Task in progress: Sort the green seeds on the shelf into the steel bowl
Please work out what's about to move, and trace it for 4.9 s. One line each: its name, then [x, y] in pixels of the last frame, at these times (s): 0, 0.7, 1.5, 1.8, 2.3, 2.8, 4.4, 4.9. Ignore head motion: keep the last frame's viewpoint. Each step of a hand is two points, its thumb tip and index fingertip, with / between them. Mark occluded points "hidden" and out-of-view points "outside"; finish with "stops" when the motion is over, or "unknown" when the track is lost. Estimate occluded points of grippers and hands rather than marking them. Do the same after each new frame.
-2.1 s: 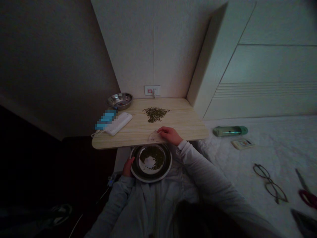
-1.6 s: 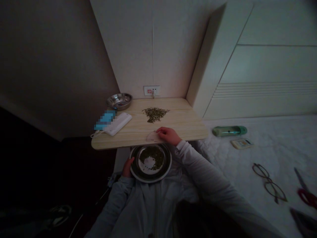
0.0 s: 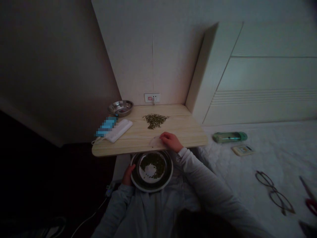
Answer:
clear plastic scraper: [157, 142] [159, 142] [158, 144] [158, 144] [158, 144] [157, 144] [168, 127] [159, 134]
right hand: [162, 138]/[160, 139] [165, 139]/[163, 139] [164, 140]/[162, 140] [164, 140]/[162, 140] [164, 141]/[161, 141] [163, 141]/[160, 141] [172, 125]/[170, 125] [165, 131]/[163, 132]

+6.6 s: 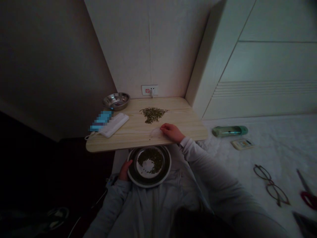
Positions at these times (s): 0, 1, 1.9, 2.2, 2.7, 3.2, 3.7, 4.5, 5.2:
clear plastic scraper: [156, 133] [148, 139] [150, 136] [150, 138] [158, 132] [158, 133] [158, 134] [153, 136] [150, 139]
right hand: [162, 129]/[161, 130] [154, 134]/[152, 135] [156, 132]/[155, 132] [156, 134]/[154, 134] [163, 129]/[162, 130] [164, 130]/[163, 131] [164, 129]/[163, 131] [159, 132]/[158, 133] [156, 135]/[155, 136]

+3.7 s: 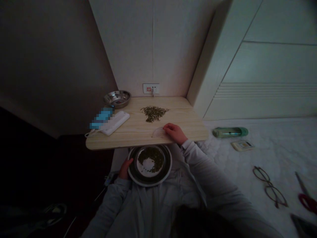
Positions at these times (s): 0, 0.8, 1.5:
clear plastic scraper: [159, 133] [154, 135] [151, 138]
right hand: [165, 129]/[164, 130] [160, 132]/[159, 133] [157, 134]/[155, 135]

